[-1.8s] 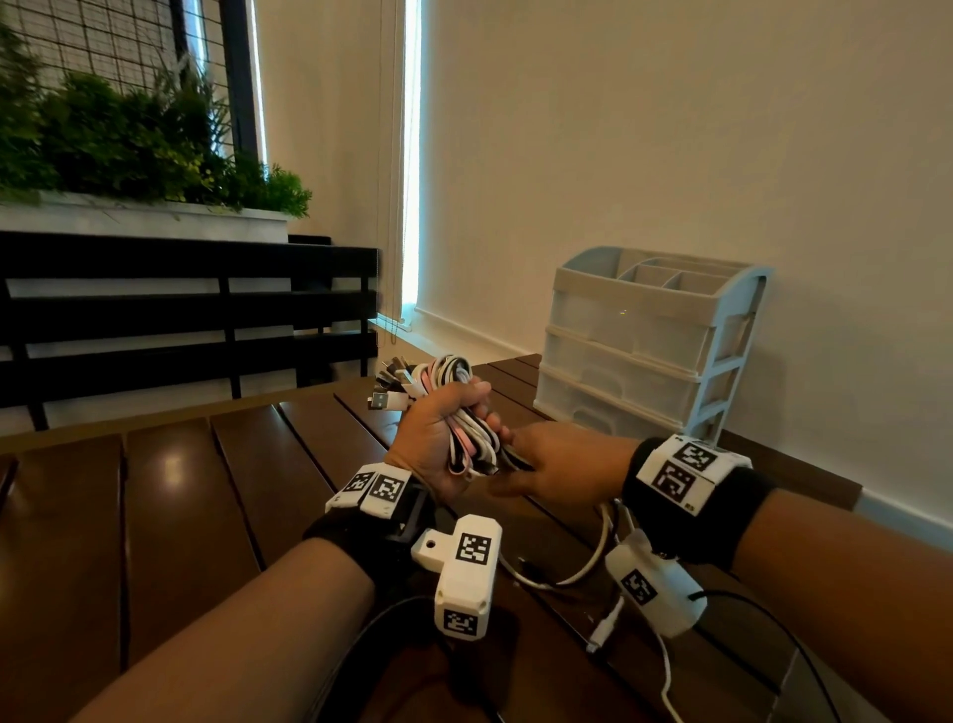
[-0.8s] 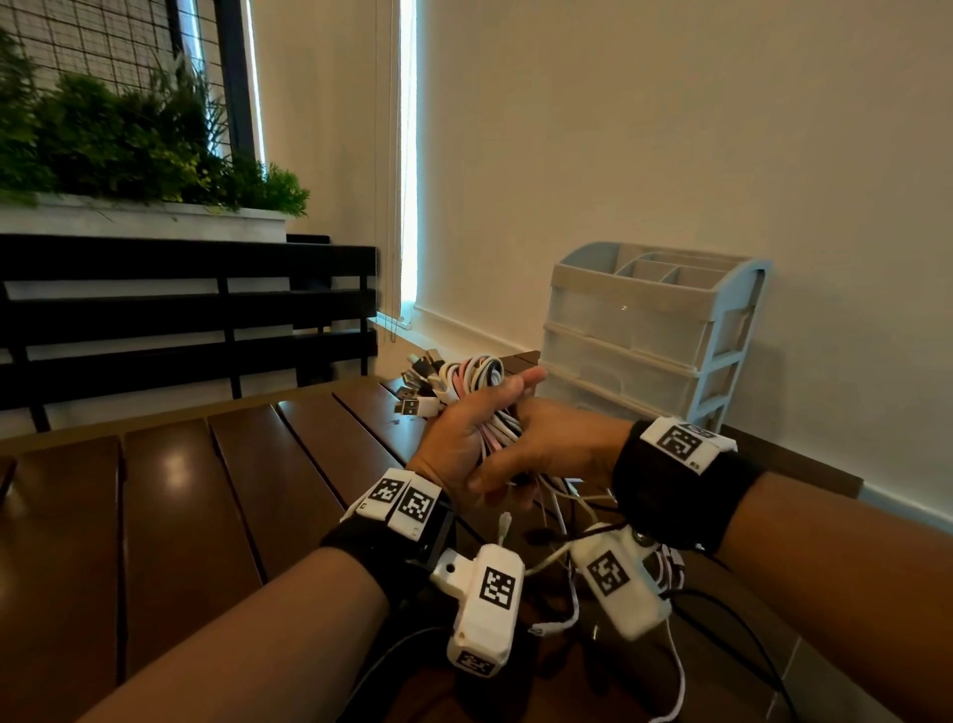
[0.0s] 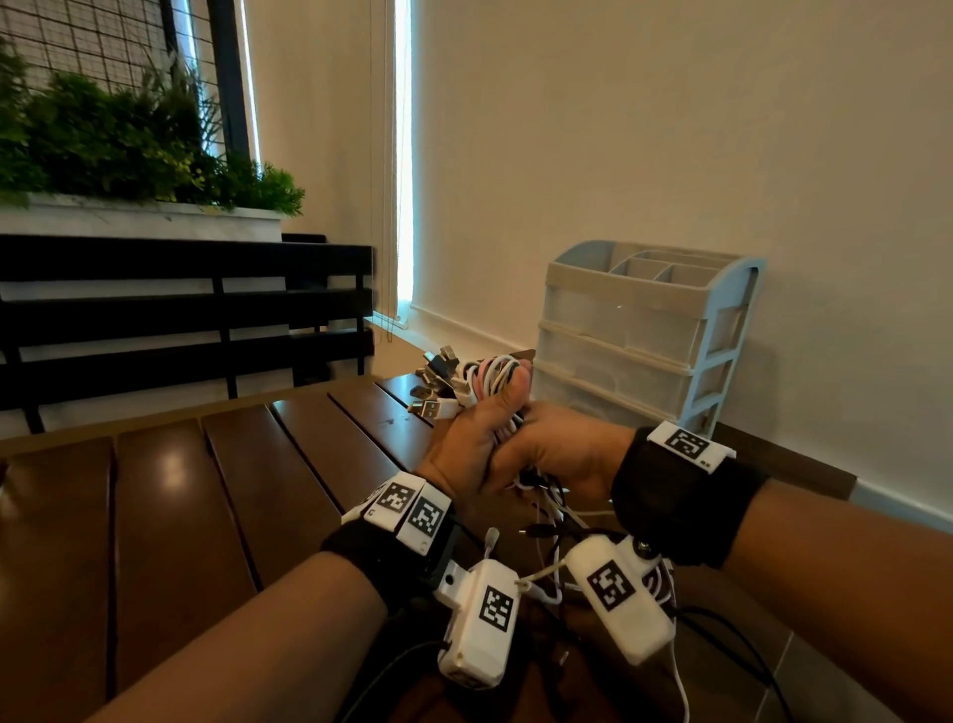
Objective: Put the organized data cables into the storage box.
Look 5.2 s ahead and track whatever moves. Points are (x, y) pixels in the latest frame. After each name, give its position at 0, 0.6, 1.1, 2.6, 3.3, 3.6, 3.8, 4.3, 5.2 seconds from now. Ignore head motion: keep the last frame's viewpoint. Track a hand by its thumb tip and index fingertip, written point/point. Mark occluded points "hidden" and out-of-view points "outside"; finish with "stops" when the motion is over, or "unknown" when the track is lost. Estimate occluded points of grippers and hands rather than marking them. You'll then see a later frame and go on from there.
bundle of data cables: (488, 395) (492, 389) (494, 392) (476, 403) (461, 402) (465, 416) (476, 422) (508, 444) (524, 460)
left hand: (533, 362)/(550, 370) (540, 382)/(552, 380) (548, 394)/(550, 370) (506, 378)/(519, 386) (490, 374)/(485, 389) (504, 400)/(492, 412) (513, 419)/(515, 423) (544, 446)/(566, 438) (562, 470)/(564, 463)
right hand: (488, 486)/(466, 451) (487, 473)/(479, 449) (492, 481)/(468, 441) (489, 482)/(475, 412) (523, 496)/(546, 480) (541, 471)/(559, 477) (546, 464)/(551, 467) (545, 466)/(543, 458) (554, 440)/(547, 424)

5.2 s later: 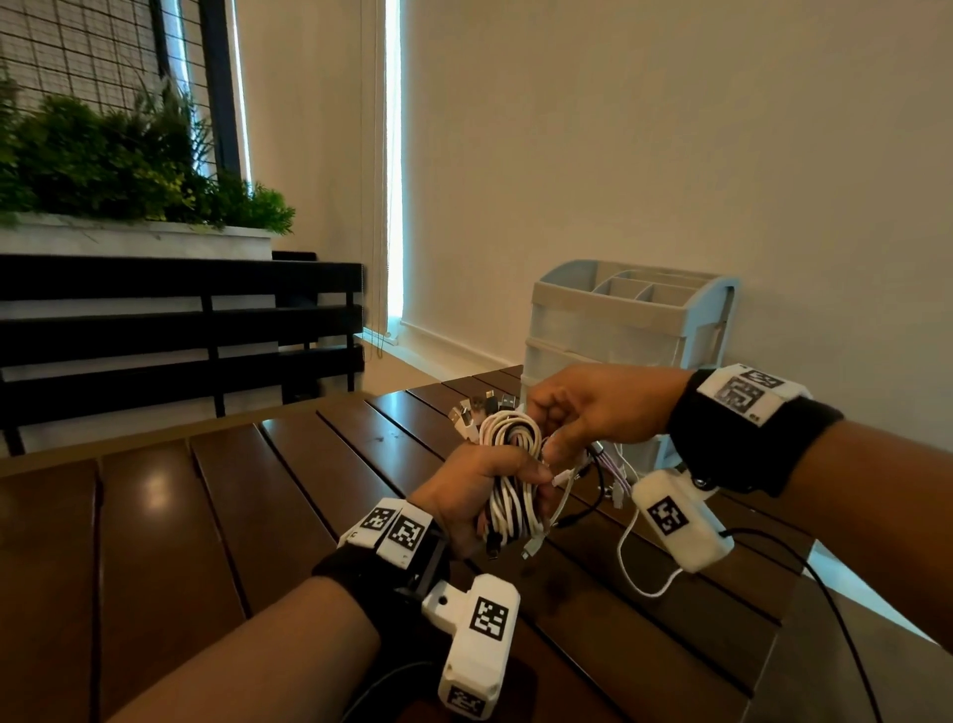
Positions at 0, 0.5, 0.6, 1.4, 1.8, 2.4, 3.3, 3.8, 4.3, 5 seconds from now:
bundle of data cables: (511, 477) (514, 485) (514, 484) (486, 452) (506, 459) (494, 458) stops
left hand: (548, 487)/(549, 480) (547, 498)/(564, 474) (548, 502)/(565, 478) (522, 452)/(519, 439) (543, 467)/(551, 453) (535, 467)/(544, 451) (521, 446)/(532, 439) (521, 442)/(533, 430) (527, 449)/(538, 428) (528, 450)/(545, 442)
right hand: (540, 457)/(532, 440) (540, 449)/(533, 436) (539, 451)/(536, 430) (533, 415)/(543, 445) (523, 414)/(522, 430) (513, 511)/(504, 430) (521, 431)/(520, 455) (514, 437)/(517, 459) (513, 439)/(540, 417) (522, 384)/(495, 412)

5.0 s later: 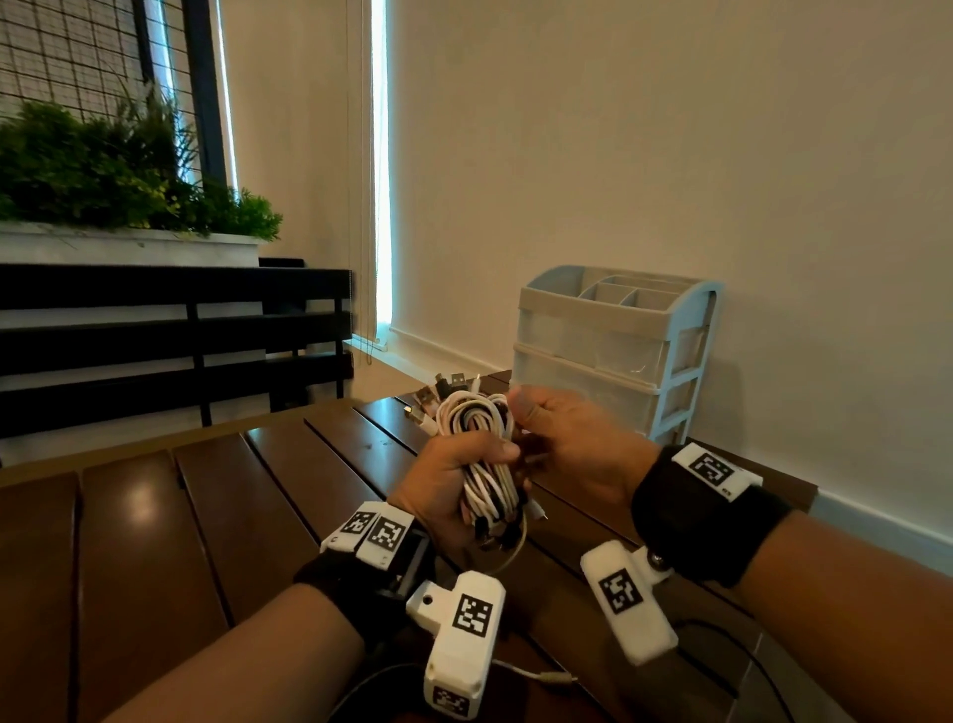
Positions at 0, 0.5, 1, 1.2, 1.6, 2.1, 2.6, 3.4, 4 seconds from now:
bundle of data cables: (482, 459) (488, 450) (480, 440) (488, 434) (505, 421) (459, 423) (456, 437) (482, 454) (493, 470)
left hand: (515, 456)/(532, 447) (528, 444)/(543, 437) (513, 441)/(526, 427) (528, 429)/(528, 409) (563, 426)/(547, 420) (505, 410)/(485, 415) (479, 407)/(471, 407) (512, 459)/(534, 444) (528, 473)/(554, 456)
right hand: (509, 390)/(483, 418) (499, 394)/(474, 409) (475, 513)/(451, 461) (483, 507)/(463, 465) (503, 478)/(504, 473) (470, 511)/(457, 429) (487, 486)/(493, 462) (523, 485)/(512, 443) (518, 492)/(504, 430)

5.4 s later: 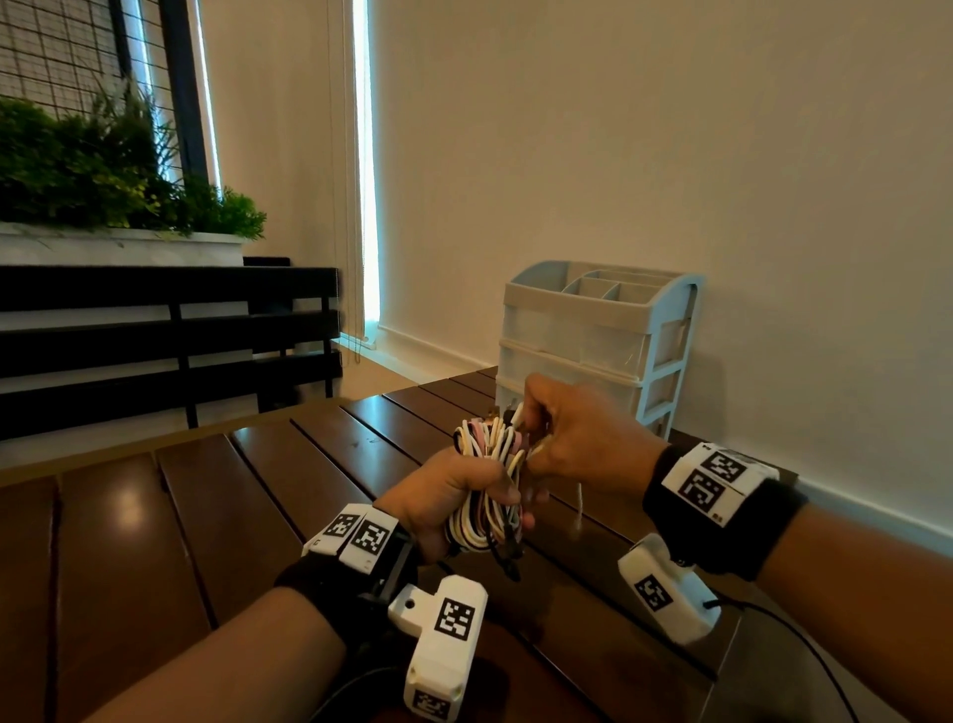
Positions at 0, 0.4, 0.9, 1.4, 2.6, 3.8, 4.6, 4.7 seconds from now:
bundle of data cables: (485, 484) (474, 470) (453, 449) (468, 459) (474, 471) (475, 476) (469, 465) (466, 464)
left hand: (512, 502)/(539, 472) (498, 480)/(522, 449) (484, 453)/(490, 417) (491, 465)/(508, 438) (502, 486)/(526, 449) (506, 491)/(520, 467) (515, 479)/(508, 465) (514, 481)/(509, 462)
right hand: (519, 465)/(527, 428) (512, 454)/(525, 401) (508, 515)/(497, 525) (515, 494)/(502, 495) (527, 423)/(520, 424) (493, 429)/(500, 425) (496, 446)/(495, 451) (492, 440)/(493, 447)

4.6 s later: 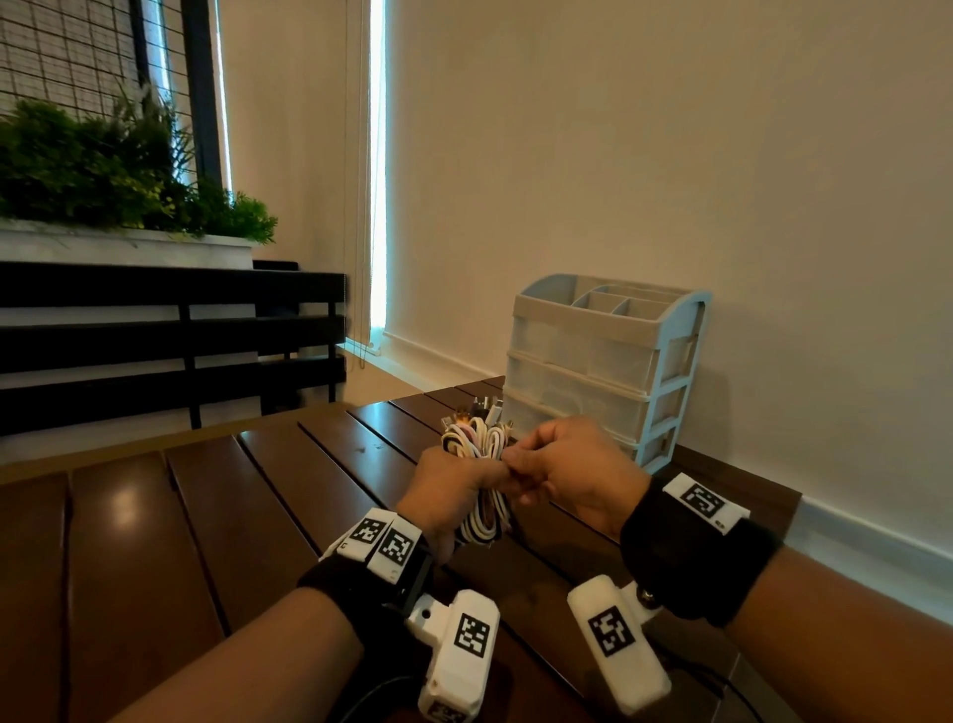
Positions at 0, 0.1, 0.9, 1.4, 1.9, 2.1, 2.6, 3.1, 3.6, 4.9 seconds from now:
bundle of data cables: (479, 474) (476, 473) (451, 433) (502, 379) (530, 392) (535, 393) (488, 419) (455, 430) (555, 185) (559, 381)
plastic storage box with drawers: (600, 377) (600, 377) (589, 386) (587, 403) (577, 439) (588, 438) (599, 428) (592, 427) (598, 425) (588, 419)
translucent plastic drawer: (582, 352) (582, 352) (582, 352) (582, 352) (582, 352) (572, 410) (568, 428) (537, 440) (553, 441) (553, 441)
left hand: (527, 489)/(517, 475) (525, 491)/(519, 472) (487, 433)/(476, 431) (530, 361)/(508, 361) (541, 363)/(522, 354) (550, 366)/(528, 359) (504, 385)/(486, 385) (477, 393)/(460, 389) (540, 261)/(526, 227) (523, 413)/(561, 339)
right hand: (507, 456)/(506, 460) (503, 450)/(504, 457) (640, 320)/(670, 316) (669, 319)/(657, 314) (646, 337)/(648, 310) (619, 344)/(662, 305) (616, 346)/(669, 335) (616, 346)/(666, 339) (612, 346)/(657, 336) (561, 400)/(590, 350)

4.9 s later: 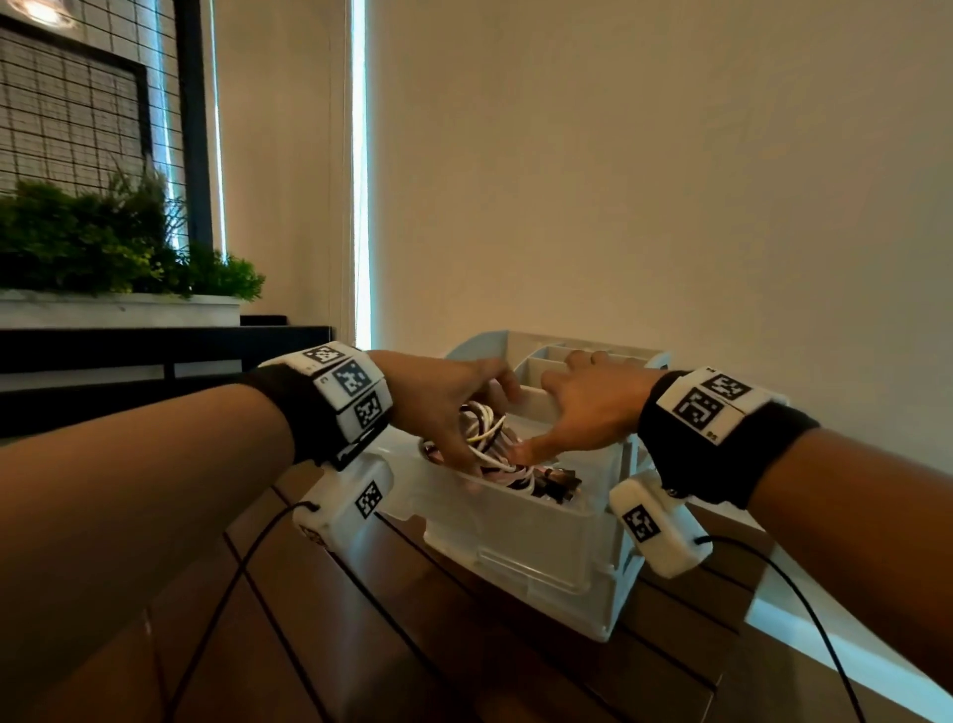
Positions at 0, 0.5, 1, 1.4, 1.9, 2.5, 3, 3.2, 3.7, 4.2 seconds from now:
bundle of data cables: (494, 447) (516, 459) (512, 458) (535, 441) (539, 436) (551, 432) (553, 432) (539, 432) stops
translucent plastic drawer: (476, 514) (476, 514) (487, 506) (520, 478) (521, 476) (534, 462) (536, 456) (538, 451) (531, 445) (531, 445)
left hand: (474, 474)/(513, 398) (487, 466)/(497, 433) (456, 490)/(484, 464) (490, 462)/(506, 454) (483, 459)/(521, 422) (493, 444)/(520, 407) (517, 431)/(522, 410) (536, 435)/(534, 428) (451, 442)/(461, 358) (442, 420)/(454, 371)
right hand: (509, 460)/(545, 405) (512, 462)/(540, 401) (521, 409)/(536, 400) (540, 403)/(552, 410) (549, 409)/(561, 418) (556, 426)/(558, 422) (574, 432)/(560, 416) (575, 431)/(556, 415) (596, 450)/(626, 340) (586, 459)/(612, 404)

